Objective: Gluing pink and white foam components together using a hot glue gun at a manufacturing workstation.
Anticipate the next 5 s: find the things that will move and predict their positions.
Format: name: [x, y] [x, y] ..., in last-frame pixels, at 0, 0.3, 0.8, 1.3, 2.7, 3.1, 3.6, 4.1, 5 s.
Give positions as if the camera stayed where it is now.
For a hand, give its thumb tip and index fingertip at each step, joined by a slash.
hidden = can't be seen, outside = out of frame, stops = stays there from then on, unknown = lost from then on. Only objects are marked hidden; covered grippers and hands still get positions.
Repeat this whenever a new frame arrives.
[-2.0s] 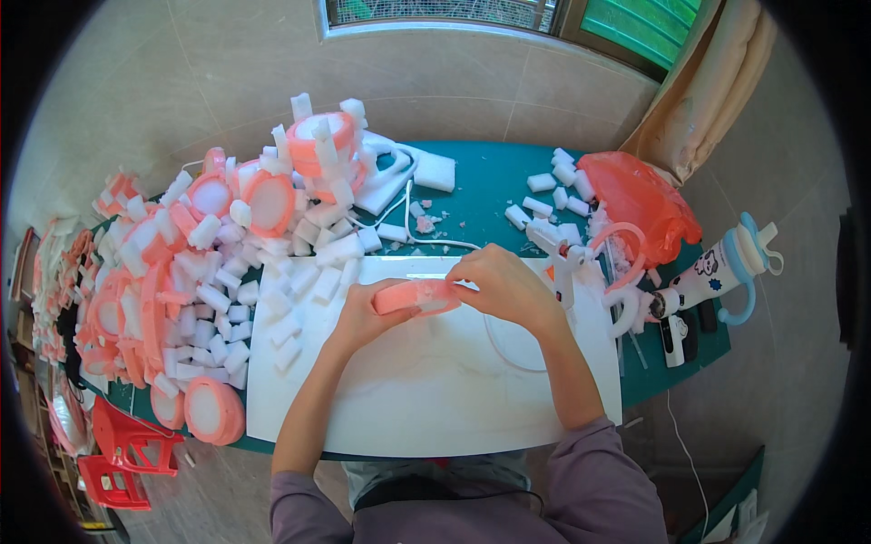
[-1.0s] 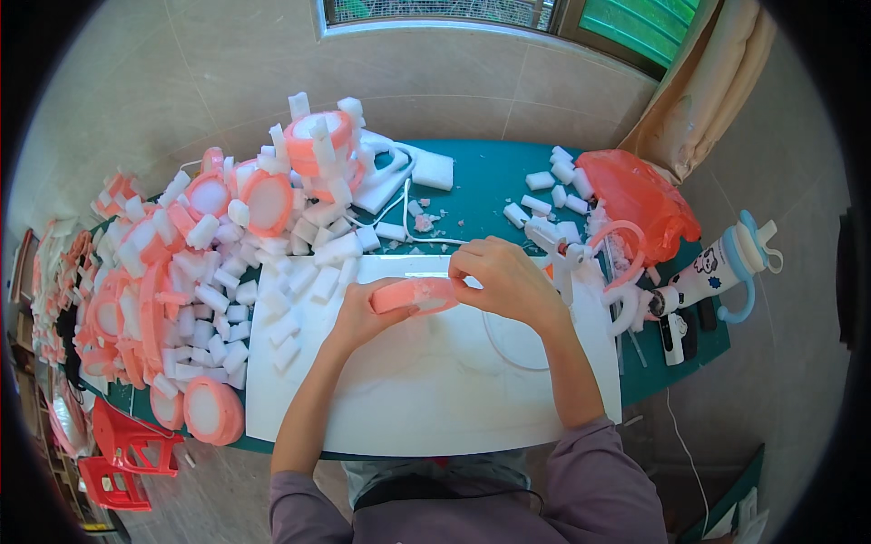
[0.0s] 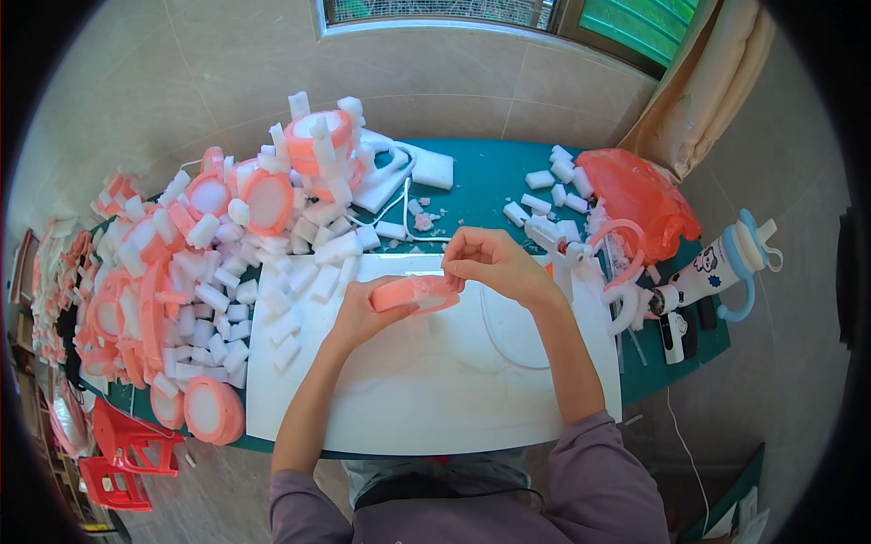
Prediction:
right hand: [449, 269]/[451, 270] [469, 255]/[468, 254] [501, 225]/[485, 223] [448, 269]/[446, 247] [426, 306]/[431, 285] [429, 306]/[434, 289] [431, 309]/[445, 307] [432, 318]/[445, 316] [439, 323]/[457, 325]

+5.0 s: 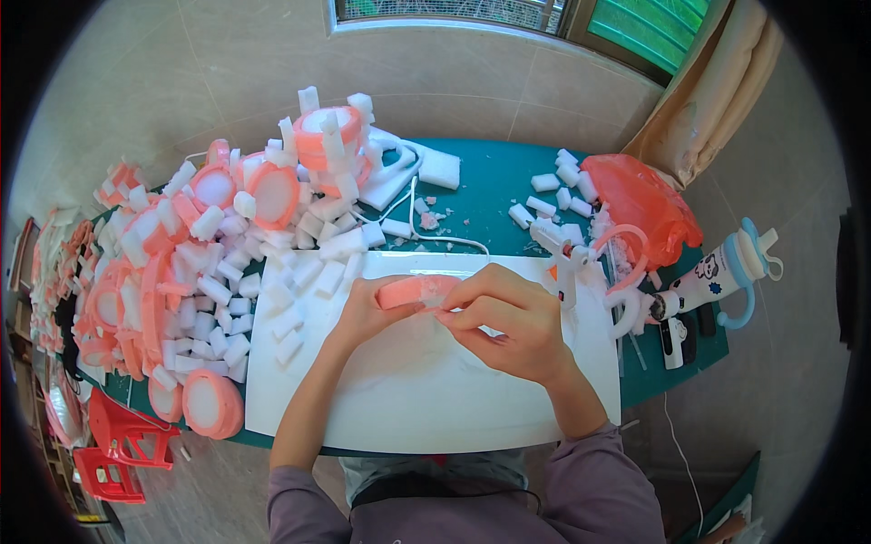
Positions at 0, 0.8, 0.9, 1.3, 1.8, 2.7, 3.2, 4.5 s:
right hand: [448, 321]/[466, 323] [443, 308]/[469, 308] [451, 298]/[471, 303] [496, 214]/[488, 232] [435, 282]/[442, 251] [434, 300]/[432, 291] [447, 275]/[443, 267] [427, 298]/[433, 295]

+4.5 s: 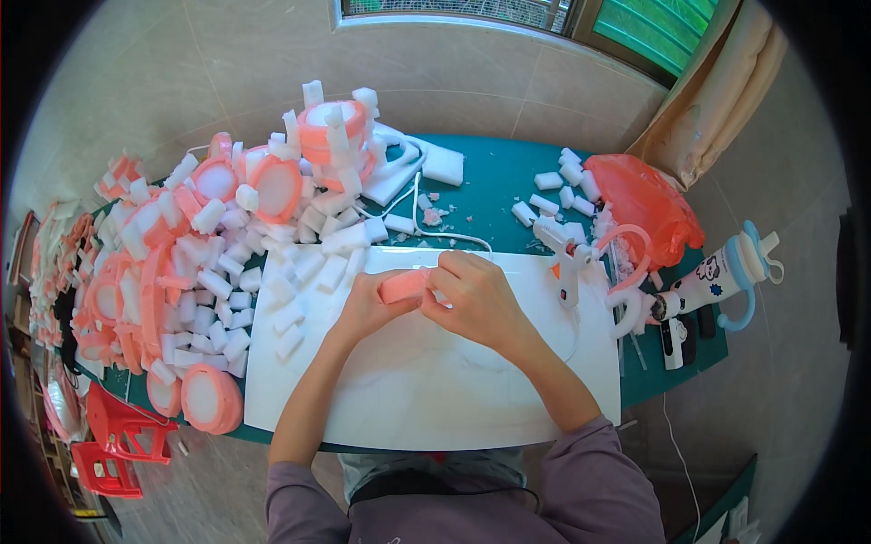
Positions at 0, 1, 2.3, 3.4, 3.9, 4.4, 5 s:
right hand: [430, 294]/[436, 291] [440, 291]/[441, 284] [441, 285]/[441, 281] [441, 282]/[438, 275] [439, 282]/[445, 279] [440, 278]/[440, 274] [451, 264]/[449, 262]

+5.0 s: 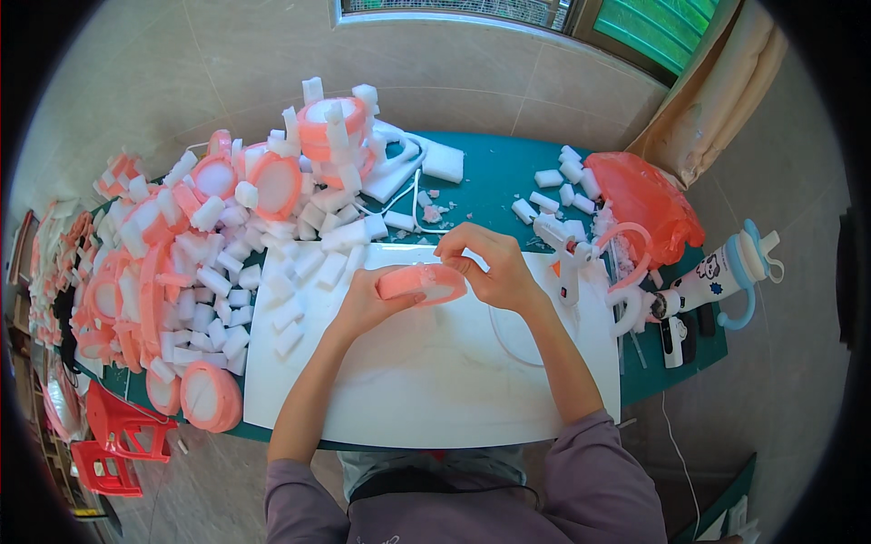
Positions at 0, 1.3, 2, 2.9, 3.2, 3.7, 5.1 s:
right hand: [451, 261]/[449, 259] [477, 235]/[477, 230] [473, 229]/[468, 223] [465, 220]/[466, 233] [479, 233]/[462, 218] [460, 238]/[457, 230] [454, 290]/[439, 258]

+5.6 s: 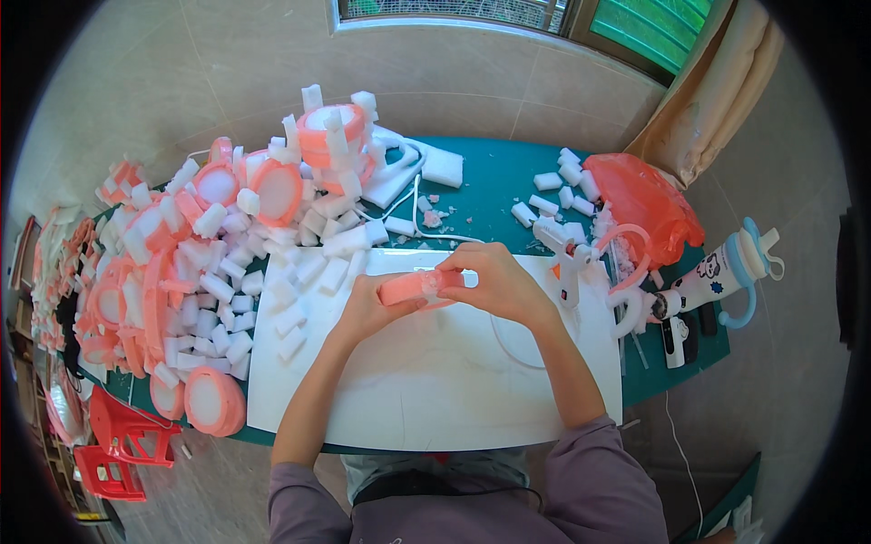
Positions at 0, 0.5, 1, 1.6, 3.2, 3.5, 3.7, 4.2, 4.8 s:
left hand: [419, 305]/[417, 281] [417, 307]/[417, 284] [417, 307]/[415, 285] [416, 306]/[414, 286] [412, 291]/[405, 268] unknown
right hand: [445, 293]/[443, 277] [443, 295]/[446, 281] [441, 293]/[444, 280] [440, 292]/[443, 278] [435, 338]/[439, 323] [433, 340]/[435, 331] [432, 336]/[433, 337] [449, 339]/[446, 337] [437, 342]/[437, 336]

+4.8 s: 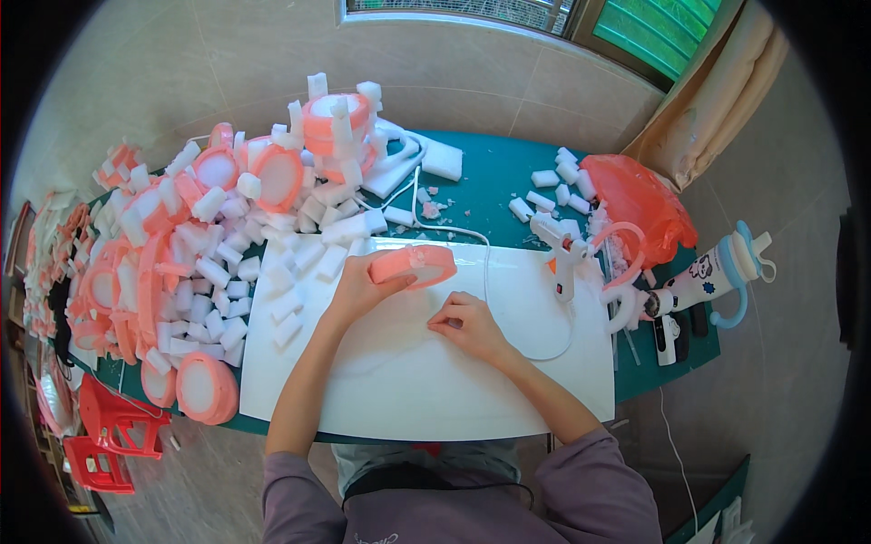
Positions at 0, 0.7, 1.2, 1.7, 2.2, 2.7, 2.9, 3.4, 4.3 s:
right hand: [433, 332]/[433, 326] [470, 324]/[479, 321] [509, 261]/[510, 275] [502, 264]/[500, 246] [508, 314]/[505, 309] [507, 316]/[506, 313] [507, 312]/[505, 309] [514, 268]/[515, 246] [479, 286]/[473, 259]

